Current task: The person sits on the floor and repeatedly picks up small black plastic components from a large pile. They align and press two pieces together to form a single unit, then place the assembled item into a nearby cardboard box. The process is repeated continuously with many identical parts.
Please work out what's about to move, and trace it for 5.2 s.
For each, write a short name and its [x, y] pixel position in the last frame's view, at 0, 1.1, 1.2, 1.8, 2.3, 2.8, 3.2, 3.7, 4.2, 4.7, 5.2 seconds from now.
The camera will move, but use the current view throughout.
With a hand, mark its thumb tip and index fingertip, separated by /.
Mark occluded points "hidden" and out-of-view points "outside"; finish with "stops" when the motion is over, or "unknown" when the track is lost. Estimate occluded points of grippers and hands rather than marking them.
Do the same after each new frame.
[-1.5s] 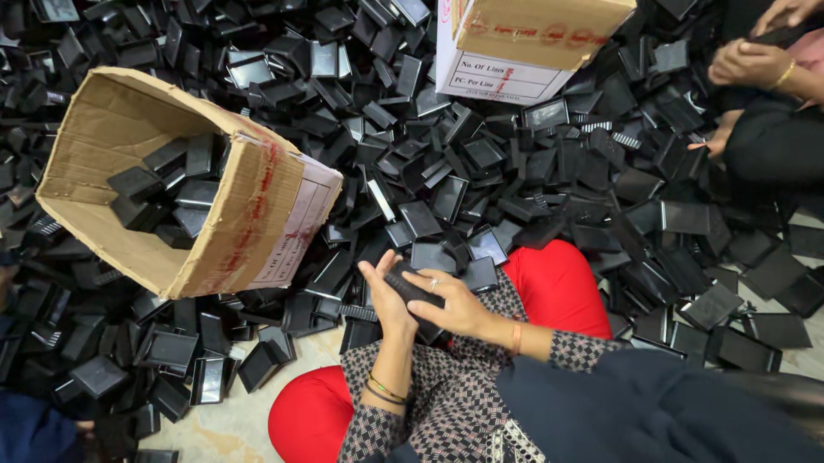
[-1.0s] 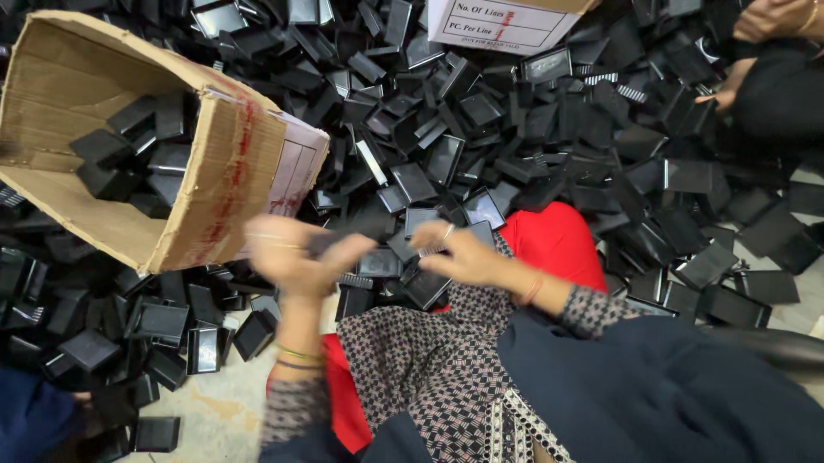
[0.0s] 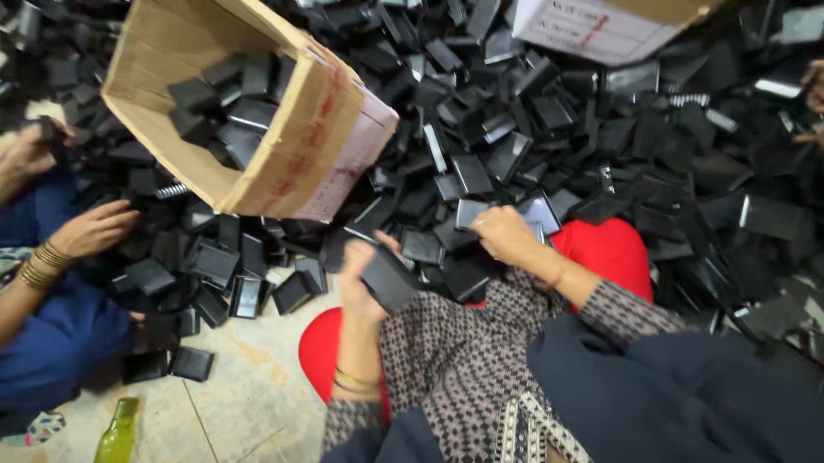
black plastic case half: [386, 277] [431, 272] [419, 273] [243, 101] stops
black plastic case half: [474, 213] [441, 267] [430, 267] hidden hidden hidden hidden hidden hidden hidden hidden
black plastic case half: hidden hidden hidden [450, 257] [432, 273] [452, 270] [460, 264] [454, 257] [220, 141] hidden hidden
ribbed black plastic case half: hidden hidden hidden hidden [457, 231] [453, 240] [457, 238] [454, 252] [220, 141] hidden hidden
black plastic case half: hidden hidden hidden hidden hidden hidden hidden hidden [494, 217] [403, 249] [437, 242]
black plastic case half: hidden hidden hidden hidden hidden hidden hidden hidden hidden [458, 175] [452, 244]
left hand: [365, 244]/[377, 237] [407, 240]/[411, 243] [410, 247]/[378, 244] [418, 238]/[423, 218] [389, 244]/[421, 235] [404, 228]/[434, 217] [409, 223]/[436, 212] [435, 228]/[423, 235] [367, 183]/[357, 191] [385, 221]/[384, 212] [387, 216]/[418, 205]
right hand: [481, 239]/[472, 228] [448, 293]/[448, 268] [451, 288]/[450, 265] [469, 269]/[470, 256] [457, 259]/[460, 228] [455, 264]/[457, 230] [460, 264]/[461, 230] [467, 272]/[468, 257] [505, 205]/[511, 205] [443, 188]/[467, 168] [449, 264]/[448, 230]

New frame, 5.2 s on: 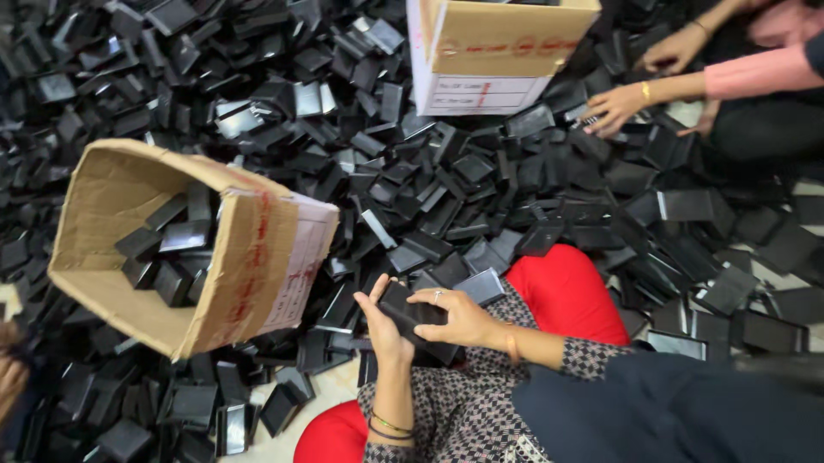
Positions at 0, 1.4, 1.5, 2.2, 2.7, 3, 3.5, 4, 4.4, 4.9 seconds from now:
black plastic case half: [404, 315] [403, 286] [403, 286] [396, 312] [423, 333] [398, 326] [164, 245] [164, 245] [164, 245] hidden
black plastic case half: [418, 313] [404, 284] [404, 284] [397, 309] [423, 330] [398, 324] [164, 245] [164, 245] [164, 245] hidden
black plastic case half: hidden hidden hidden hidden hidden hidden hidden [347, 355] [393, 331] [421, 316]
ribbed black plastic case half: hidden hidden hidden hidden hidden hidden [410, 260] [408, 260] [421, 267] [415, 307]
left hand: [353, 302]/[381, 282] [408, 319]/[403, 310] [409, 318]/[406, 310] [384, 310]/[390, 311] [405, 315]/[394, 323] [374, 302]/[360, 323] [372, 291]/[329, 279] [310, 344]/[327, 319] [346, 321]/[373, 298] [365, 300]/[393, 283]
right hand: [421, 333]/[411, 300] [429, 299]/[418, 290] [428, 301]/[420, 291] [414, 336]/[410, 315] [428, 320]/[424, 305] [424, 304]/[418, 292] [439, 266]/[441, 255] [424, 274]/[407, 253] [428, 291]/[422, 257] [423, 335]/[408, 299]

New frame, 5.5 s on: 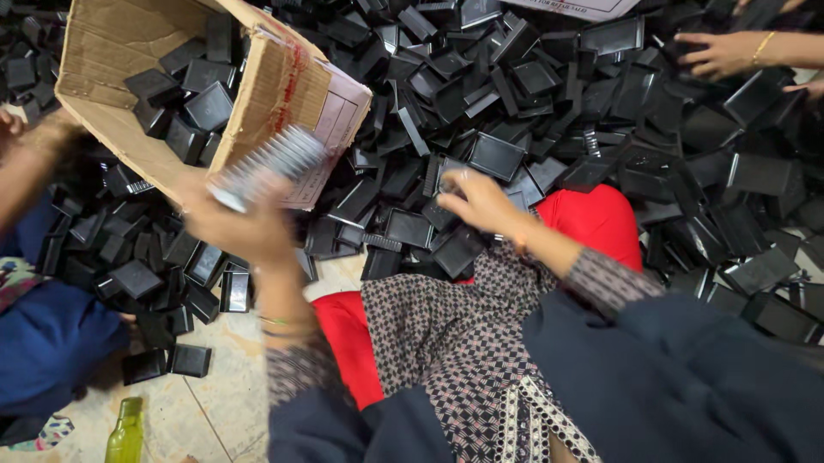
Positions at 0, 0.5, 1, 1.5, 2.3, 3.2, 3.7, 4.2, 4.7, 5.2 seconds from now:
black plastic case half: [268, 170] [203, 116] hidden hidden hidden hidden hidden hidden hidden hidden
ribbed black plastic case half: [268, 166] [203, 116] hidden hidden hidden hidden hidden hidden hidden hidden
black plastic case half: [451, 180] [441, 258] [452, 258] [451, 240] [446, 224] [190, 111] hidden hidden hidden hidden
black plastic case half: hidden [459, 179] [467, 179] [452, 206] [448, 218] [190, 110] hidden hidden hidden hidden
black plastic case half: hidden hidden hidden [510, 139] [510, 139] [508, 144] [412, 228] [435, 268] [434, 221] [423, 225]
black plastic case half: hidden hidden hidden hidden hidden hidden hidden [460, 149] [438, 213] [424, 222]
left hand: [293, 173]/[228, 191] [416, 224]/[439, 232] [437, 225]/[433, 216] [413, 199]/[429, 180] [423, 198]/[420, 177] [242, 120]/[182, 104] [391, 204]/[408, 199] [415, 231]/[433, 230] [403, 204]/[407, 183] [417, 210]/[399, 180]
right hand: [440, 211]/[446, 194] [457, 268]/[452, 249] [485, 191]/[486, 174] [460, 229]/[460, 198] [450, 242]/[446, 205] [480, 190]/[479, 166] [434, 245]/[427, 227] [469, 163]/[472, 157] [446, 245]/[451, 209] [431, 252]/[433, 212]

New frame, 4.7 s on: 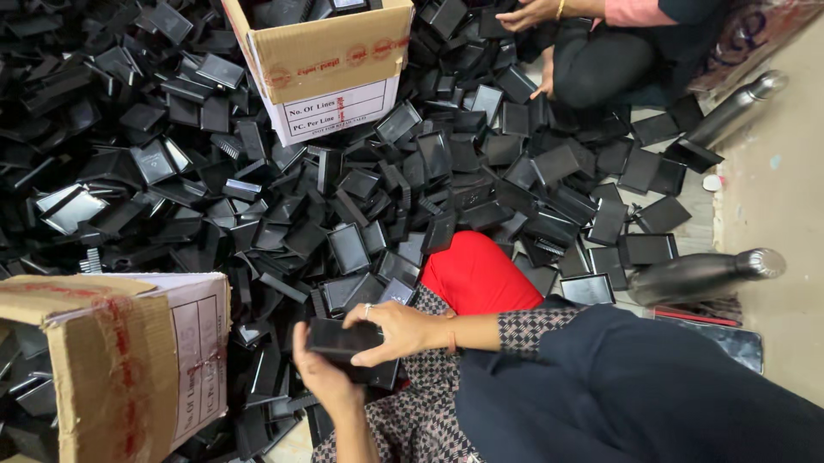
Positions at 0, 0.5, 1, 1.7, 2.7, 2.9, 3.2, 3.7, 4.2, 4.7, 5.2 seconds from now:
black plastic case half: [342, 347] [332, 359] [298, 361] hidden hidden hidden hidden hidden hidden hidden hidden
black plastic case half: [342, 337] [332, 355] [298, 358] hidden hidden hidden hidden hidden hidden hidden hidden
black plastic case half: hidden hidden hidden [379, 343] [374, 355] [357, 355] [365, 363] hidden hidden hidden hidden
ribbed black plastic case half: hidden hidden hidden [366, 307] [355, 336] [353, 349] [363, 360] hidden hidden hidden hidden
ribbed black plastic case half: hidden hidden hidden hidden hidden hidden hidden [389, 298] [376, 355] [431, 370] [431, 370]
black plastic case half: hidden hidden hidden hidden hidden [349, 254] [349, 254] [349, 254] [349, 254] [353, 255] [331, 396]
left hand: [305, 350]/[303, 326] [320, 349]/[291, 331] [289, 360]/[261, 372] [361, 336]/[344, 317] [301, 344]/[327, 312] [292, 354]/[316, 318] [329, 346]/[327, 353] [89, 422]/outside [312, 360]/[340, 337] [389, 324]/[397, 319] [305, 380]/[298, 377]
right hand: [363, 363]/[351, 326] [353, 380]/[334, 343] [369, 335]/[360, 319] [378, 301]/[388, 295] [363, 349]/[344, 324] [371, 373]/[341, 342] [393, 367]/[383, 344] [402, 291]/[384, 280] [352, 329]/[354, 321] [365, 248]/[367, 228] [389, 266]/[380, 248]

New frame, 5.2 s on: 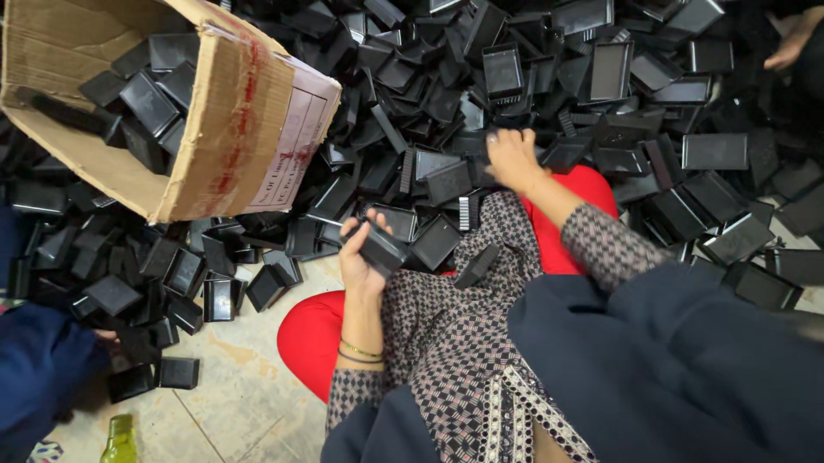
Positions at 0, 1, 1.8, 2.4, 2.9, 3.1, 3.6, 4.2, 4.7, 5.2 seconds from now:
black plastic case half: [381, 248] [408, 234] [155, 112] hidden hidden hidden hidden hidden hidden hidden
ribbed black plastic case half: [484, 161] [412, 227] [155, 112] hidden hidden hidden hidden hidden hidden hidden
black plastic case half: hidden [450, 183] [443, 164] [387, 269] [436, 233] [416, 223] [416, 224] [128, 121] hidden hidden
black plastic case half: hidden hidden hidden [388, 128] [431, 179] [415, 212] [414, 220] [128, 121] hidden hidden
black plastic case half: hidden hidden hidden hidden hidden hidden hidden [390, 124] [346, 254] [408, 242]
ribbed black plastic case half: hidden hidden hidden hidden hidden hidden hidden hidden [382, 173] [402, 200]
left hand: [362, 224]/[356, 218] [352, 196]/[393, 183] [382, 185]/[340, 172] [368, 246]/[366, 235] [403, 186]/[420, 190] [352, 198]/[389, 175] [406, 207]/[390, 180] [240, 135]/[163, 142] [319, 234]/[316, 233] [382, 199]/[399, 191]
right hand: [482, 166]/[485, 143] [426, 255]/[418, 209] [448, 198]/[454, 183] [396, 149]/[384, 135] [435, 216]/[434, 161] [422, 236]/[415, 192] [426, 230]/[418, 205] [387, 149]/[401, 142] [378, 190]/[383, 176] [421, 228]/[412, 183]

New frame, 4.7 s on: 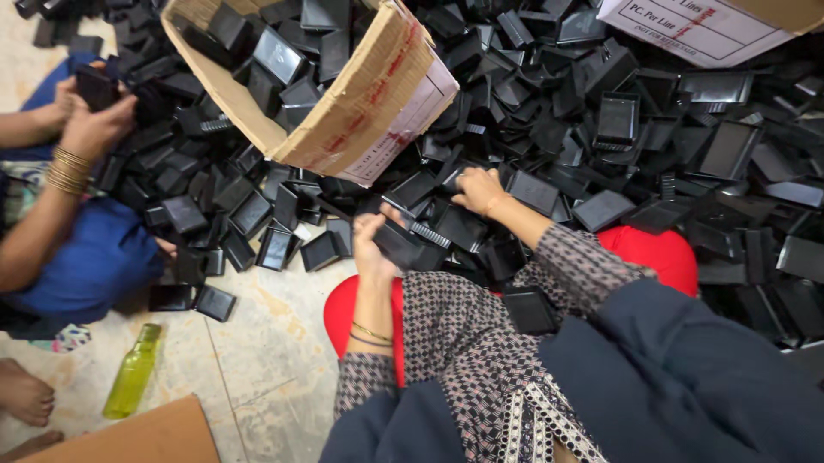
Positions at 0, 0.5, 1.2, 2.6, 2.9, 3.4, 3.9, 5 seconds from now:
black plastic case half: [402, 244] [466, 251] [466, 245] hidden hidden hidden hidden hidden
ribbed black plastic case half: [457, 179] [477, 211] [470, 240] hidden hidden hidden hidden hidden
black plastic case half: hidden hidden hidden [458, 208] [441, 228] [450, 233] [493, 255] [479, 232]
black plastic case half: hidden hidden hidden hidden hidden [503, 155] [509, 209] [481, 223]
left hand: [383, 217]/[381, 215] [456, 203]/[472, 200] [414, 199]/[451, 200] [432, 209]/[449, 209] [430, 205]/[430, 193] [440, 204]/[441, 195] [494, 207]/[492, 221] [481, 208]/[462, 183]
right hand: [448, 194]/[457, 182] [489, 243]/[497, 197] [471, 281]/[473, 227] [466, 230]/[462, 216] [477, 158]/[478, 140] [503, 165]/[508, 141] [513, 224]/[524, 189] [484, 258]/[485, 218]

